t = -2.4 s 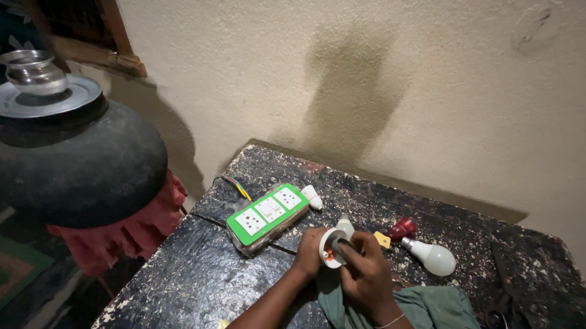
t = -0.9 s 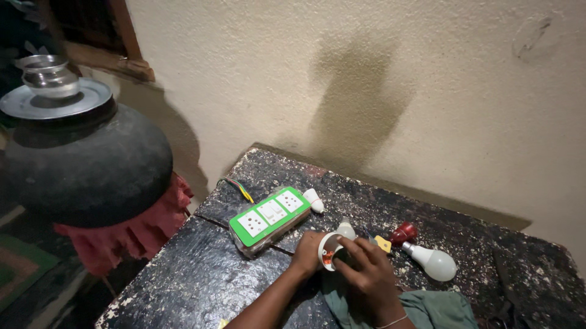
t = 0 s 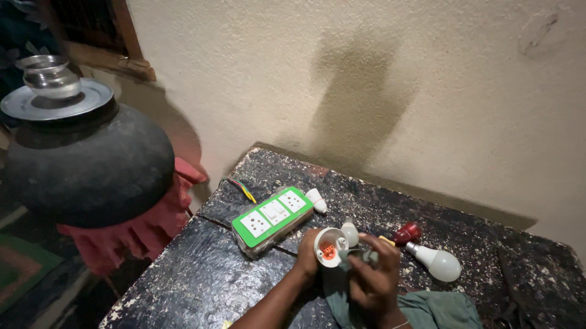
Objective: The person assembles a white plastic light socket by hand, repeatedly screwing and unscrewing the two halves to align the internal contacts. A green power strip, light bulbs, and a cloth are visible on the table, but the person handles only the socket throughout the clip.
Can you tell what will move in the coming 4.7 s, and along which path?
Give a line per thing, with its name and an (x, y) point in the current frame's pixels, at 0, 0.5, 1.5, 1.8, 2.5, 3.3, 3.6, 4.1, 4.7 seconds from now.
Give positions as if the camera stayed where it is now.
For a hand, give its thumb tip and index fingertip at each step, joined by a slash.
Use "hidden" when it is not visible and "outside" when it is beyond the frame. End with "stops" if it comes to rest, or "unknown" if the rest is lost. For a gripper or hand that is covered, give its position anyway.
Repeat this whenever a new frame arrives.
white plastic light socket: (331, 247) (336, 254) (335, 253) (338, 253) (338, 249) (341, 254) (334, 247) (334, 247) (312, 227)
left hand: (327, 238)/(335, 240) (330, 238)/(340, 243) (332, 240)/(340, 238) (334, 239)/(345, 247) (329, 232)/(330, 246) (331, 238)/(333, 246) (325, 232)/(325, 244) (325, 233)/(325, 245) (289, 214)/(311, 210)
right hand: (355, 270)/(351, 256) (349, 274)/(343, 252) (352, 274)/(349, 250) (347, 283)/(345, 256) (359, 272)/(361, 256) (360, 263)/(358, 247) (347, 274)/(345, 260) (345, 277)/(341, 263) (368, 260)/(368, 242)

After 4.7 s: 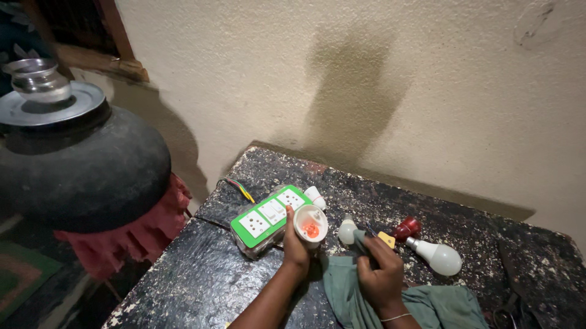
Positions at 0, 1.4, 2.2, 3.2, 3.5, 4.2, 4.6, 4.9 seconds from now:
white plastic light socket: (310, 225) (342, 233) (349, 232) (345, 233) (346, 236) (338, 221) stops
left hand: (287, 213)/(308, 208) (334, 220)/(338, 220) (352, 245)/(345, 213) (338, 225)/(342, 217) (339, 226)/(344, 218) (331, 218)/(332, 220) (342, 226)/(334, 212) (343, 229)/(342, 234)
right hand: (366, 255)/(366, 237) (362, 250)/(364, 244) (368, 244)/(372, 237) (351, 250)/(349, 241) (354, 246)/(356, 238) (346, 254)/(359, 237) (345, 252)/(355, 235) (341, 253)/(354, 240)

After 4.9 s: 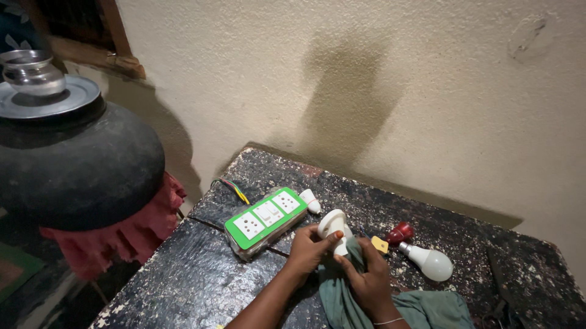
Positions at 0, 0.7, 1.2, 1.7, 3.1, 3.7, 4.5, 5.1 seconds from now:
white plastic light socket: (335, 229) (335, 235) (339, 232) (329, 230) (325, 250) (310, 233) (322, 242) (323, 240)
green cloth: (409, 307) (410, 307) (355, 286) (351, 284) (408, 311) (393, 313) (395, 308) (395, 308)
left hand: (340, 233)/(338, 238) (342, 235)/(335, 222) (333, 225)/(333, 221) (319, 233)/(319, 217) (320, 235)/(327, 233) (298, 217)/(311, 214) (314, 230)/(319, 223) (315, 229)/(318, 221)
right hand: (338, 257)/(351, 244) (339, 260)/(350, 246) (366, 244)/(375, 229) (368, 241)/(366, 246) (325, 268)/(333, 251) (296, 313)/(299, 303) (331, 265)/(332, 240) (333, 259)/(346, 228)

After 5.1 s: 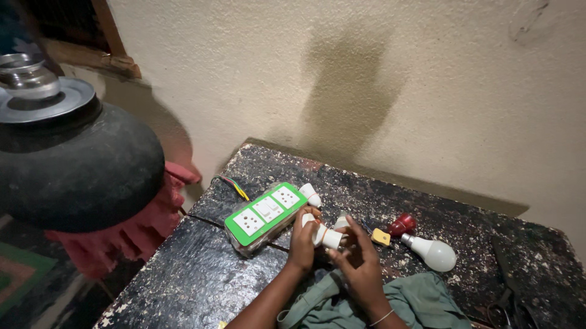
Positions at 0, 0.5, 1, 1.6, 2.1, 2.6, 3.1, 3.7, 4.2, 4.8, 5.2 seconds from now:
white plastic light socket: (323, 234) (327, 235) (326, 234) (324, 238) (326, 236) (325, 234) (324, 235) (330, 238) (326, 236) (327, 238) (335, 243)
left hand: (315, 223)/(318, 215) (318, 226)/(323, 215) (313, 222)/(320, 212) (317, 226)/(324, 216) (317, 225)/(323, 216) (315, 225)/(321, 216) (314, 223)/(322, 214) (320, 226)/(325, 216) (317, 225)/(323, 216) (318, 224)/(325, 216) (323, 224)/(336, 221)
right hand: (334, 253)/(346, 222) (342, 247)/(345, 225) (332, 255)/(342, 229) (330, 255)/(331, 234) (335, 247)/(337, 234) (337, 249)/(355, 217) (332, 255)/(334, 233) (344, 242)/(343, 223) (332, 256)/(334, 235) (333, 255)/(333, 235) (330, 256)/(347, 220)

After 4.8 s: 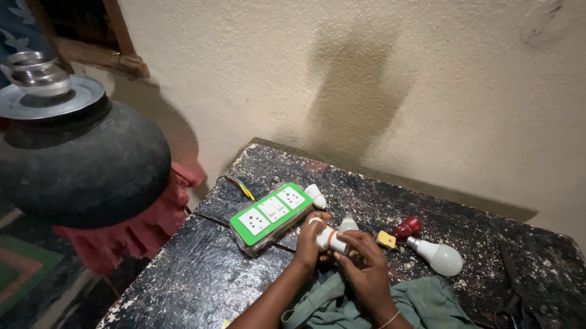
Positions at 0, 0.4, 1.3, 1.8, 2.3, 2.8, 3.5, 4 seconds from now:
white plastic light socket: (330, 239) (337, 244) (418, 241) (395, 271) (404, 267) (408, 263) (394, 264) (381, 263)
green cloth: (399, 303) (399, 303) (399, 303) (368, 320) (377, 316) outside (352, 320) (354, 325)
left hand: (320, 225)/(328, 217) (326, 224)/(339, 221) (346, 288)/(341, 275) (313, 226)/(314, 219) (314, 286)/(285, 272) (275, 276)/(277, 273) (311, 233)/(312, 234) (326, 240)/(324, 240)
right hand: (336, 256)/(336, 236) (333, 257)/(350, 222) (430, 256)/(430, 232) (413, 280)/(404, 262) (421, 276)/(414, 259) (426, 274)/(420, 256) (406, 275)/(406, 257) (386, 274)/(388, 255)

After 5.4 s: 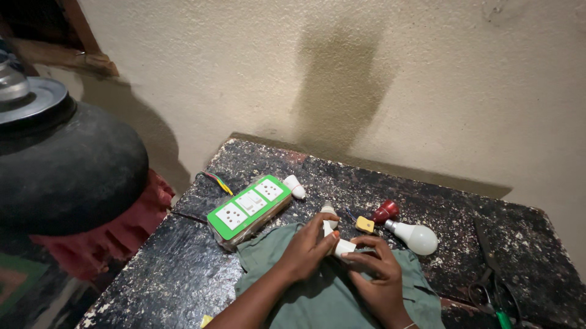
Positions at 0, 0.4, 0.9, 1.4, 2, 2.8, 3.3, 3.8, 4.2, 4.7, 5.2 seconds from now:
white plastic light socket: (338, 241) (341, 247) (339, 249) (341, 252) (342, 249) (348, 254) (340, 244) (348, 248) (344, 249) (351, 246) (350, 244)
left hand: (335, 236)/(334, 221) (338, 237)/(338, 222) (333, 235)/(337, 230) (338, 239)/(336, 231) (340, 239)/(334, 220) (366, 273)/(353, 232) (356, 254)/(340, 221) (343, 234)/(341, 229) (336, 231)/(346, 231) (345, 242)/(348, 222) (347, 258)/(346, 221)
right hand: (349, 269)/(343, 254) (342, 266)/(344, 241) (341, 272)/(342, 250) (340, 269)/(345, 245) (342, 268)/(350, 237) (353, 272)/(349, 250) (357, 265)/(352, 245) (353, 265)/(357, 243) (347, 267)/(356, 243) (347, 265)/(369, 246) (362, 251)/(354, 255)

